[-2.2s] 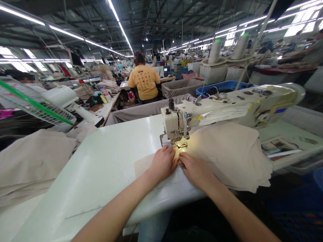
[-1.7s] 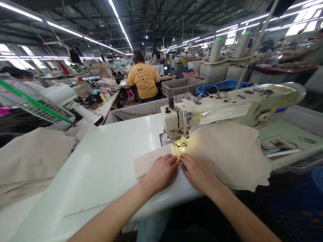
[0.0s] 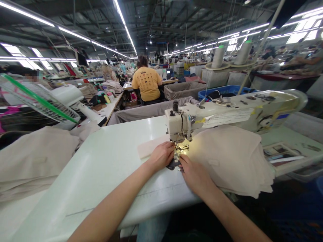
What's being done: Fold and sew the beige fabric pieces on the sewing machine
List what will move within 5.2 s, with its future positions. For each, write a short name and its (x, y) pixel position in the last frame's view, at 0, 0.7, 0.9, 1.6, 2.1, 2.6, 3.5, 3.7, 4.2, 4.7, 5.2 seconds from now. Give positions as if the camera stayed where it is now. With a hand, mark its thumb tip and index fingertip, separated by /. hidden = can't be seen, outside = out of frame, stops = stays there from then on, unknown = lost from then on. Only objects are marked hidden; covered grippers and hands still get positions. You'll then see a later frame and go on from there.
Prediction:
beige fabric piece: (156, 147) (153, 173) (163, 163) (163, 164) (164, 164) (164, 164) (162, 163) (157, 164) (158, 161) stops
small dark thread snips: hidden (186, 168) (189, 167) (184, 161) (186, 162) (187, 164) (184, 176) (185, 177) (185, 170) stops
left hand: (175, 151)/(176, 152) (162, 156)/(166, 157) (152, 153)/(150, 152) (150, 157)/(147, 157) (150, 157)/(146, 157) (157, 160)/(146, 158) (159, 160)/(152, 157) (176, 165)/(178, 158) (178, 161)/(180, 153) (178, 160)/(180, 152) (178, 164)/(181, 158)
right hand: (183, 166)/(179, 162) (186, 168)/(180, 161) (191, 171)/(182, 162) (183, 162)/(178, 153) (180, 167)/(178, 152) (180, 170)/(179, 151) (184, 175)/(179, 177) (186, 175)/(180, 176) (186, 170)/(181, 170) stops

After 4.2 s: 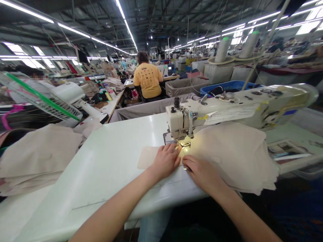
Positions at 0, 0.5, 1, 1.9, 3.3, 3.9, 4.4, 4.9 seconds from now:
beige fabric piece: (159, 158) (159, 157) (159, 156) (158, 145) (181, 176) (179, 168) (177, 158) (175, 155)
small dark thread snips: (186, 167) (186, 167) (187, 167) hidden hidden hidden (190, 163) (199, 174)
left hand: (180, 158)/(181, 150) (179, 157)/(181, 149) (179, 161)/(182, 156) (178, 154)/(177, 156) (178, 164)/(177, 165) (176, 157)/(177, 158) (176, 159)/(178, 156) (181, 175)/(184, 164)
right hand: (187, 167)/(183, 168) (188, 167)/(183, 167) (188, 168)/(183, 165) (185, 157)/(181, 156) (186, 164)/(180, 161) (186, 159)/(181, 158) (190, 163)/(188, 162) (195, 177)/(195, 174)

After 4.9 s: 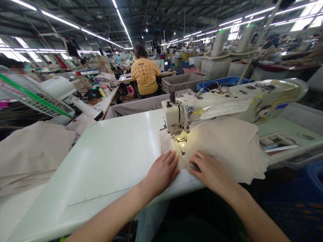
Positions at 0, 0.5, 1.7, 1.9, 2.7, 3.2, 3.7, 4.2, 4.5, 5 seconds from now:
beige fabric piece: (171, 149) (152, 130) (144, 122) stops
beige fabric piece: (222, 149) (222, 150) (166, 167) (162, 168) (165, 166) (160, 166) stops
small dark thread snips: (194, 167) (196, 165) (190, 184) (190, 180) (194, 168) (189, 164) stops
left hand: (178, 168)/(180, 157) (159, 144)/(162, 136) (141, 190)/(153, 186) (138, 179)/(146, 178) (143, 171)/(148, 175) (140, 167)/(141, 172) (137, 168)/(133, 158) (138, 171)/(143, 167) stops
right hand: (191, 169)/(191, 166) (192, 166)/(193, 168) (197, 184)/(185, 185) (191, 181)/(180, 181) (185, 167)/(186, 170) (181, 163)/(179, 164) stops

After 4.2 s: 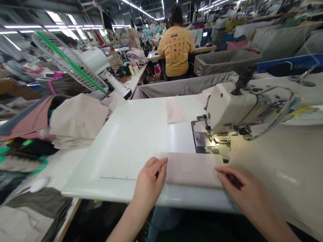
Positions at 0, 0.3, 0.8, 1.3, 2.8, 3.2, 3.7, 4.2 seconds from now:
beige fabric piece: (192, 169) (192, 169) (192, 169) (189, 167) (198, 137) (200, 137) (199, 136) (200, 134)
small dark thread snips: (235, 182) (234, 180) (234, 180) (232, 177) (215, 170) (216, 168) (215, 166) (215, 165)
left hand: (164, 164)/(169, 161) (163, 164)/(169, 161) (164, 163)/(169, 160) (166, 161)/(168, 161) (203, 133)/(202, 127) (204, 131)/(204, 126) (203, 130)/(203, 126) (207, 149)/(206, 149)
right hand: (220, 174)/(215, 173) (220, 174)/(215, 173) (219, 173)/(215, 171) (221, 169)/(215, 170) (212, 166)/(211, 162) (214, 165)/(212, 162) stops

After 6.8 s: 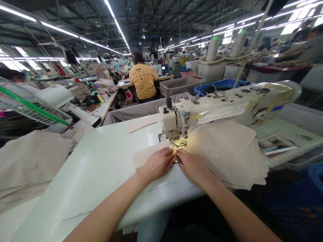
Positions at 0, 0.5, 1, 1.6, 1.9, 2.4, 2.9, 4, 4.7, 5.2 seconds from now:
beige fabric piece: (153, 155) (152, 149) (152, 148) (155, 169) (165, 161) (162, 162) (161, 161) (155, 163) (155, 159) (155, 159)
small dark thread snips: (178, 160) (178, 159) (177, 166) (181, 165) (191, 161) (185, 157) (184, 162) (183, 171) (182, 166) (181, 166)
left hand: (175, 161)/(176, 161) (171, 150)/(174, 150) (170, 151)/(175, 147) (167, 155)/(170, 155) (150, 156)/(150, 155) (146, 161)/(145, 162) (153, 166)/(145, 163) (176, 161)/(179, 155) (175, 158)/(177, 151) (176, 159)/(177, 152)
right hand: (178, 160)/(176, 158) (177, 159)/(175, 158) (177, 164)/(174, 158) (181, 162)/(175, 154) (190, 161)/(183, 152) (179, 159)/(176, 151) (179, 166)/(176, 150) (185, 169)/(179, 169) (184, 165)/(180, 167) (183, 165)/(180, 166)

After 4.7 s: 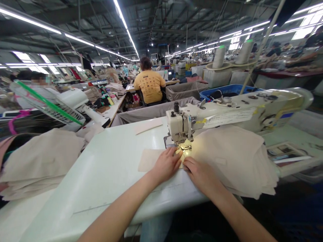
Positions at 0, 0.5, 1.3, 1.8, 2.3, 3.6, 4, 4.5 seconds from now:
beige fabric piece: (160, 161) (160, 160) (159, 149) (159, 145) (168, 160) (179, 164) stops
small dark thread snips: (187, 169) (186, 169) (182, 161) (184, 162) (184, 164) (184, 159) (191, 167) (191, 168)
left hand: (180, 161)/(183, 154) (180, 162)/(182, 155) (179, 158)/(179, 160) (177, 153)/(179, 152) (177, 161)/(175, 159) (176, 155)/(178, 157) (176, 158)/(180, 154) (176, 157)/(180, 153)
right hand: (189, 168)/(185, 170) (188, 168)/(185, 169) (185, 161)/(180, 159) (185, 162)/(181, 161) (185, 164)/(181, 161) (186, 159)/(183, 160) (191, 167)/(190, 167) (191, 167)/(189, 166)

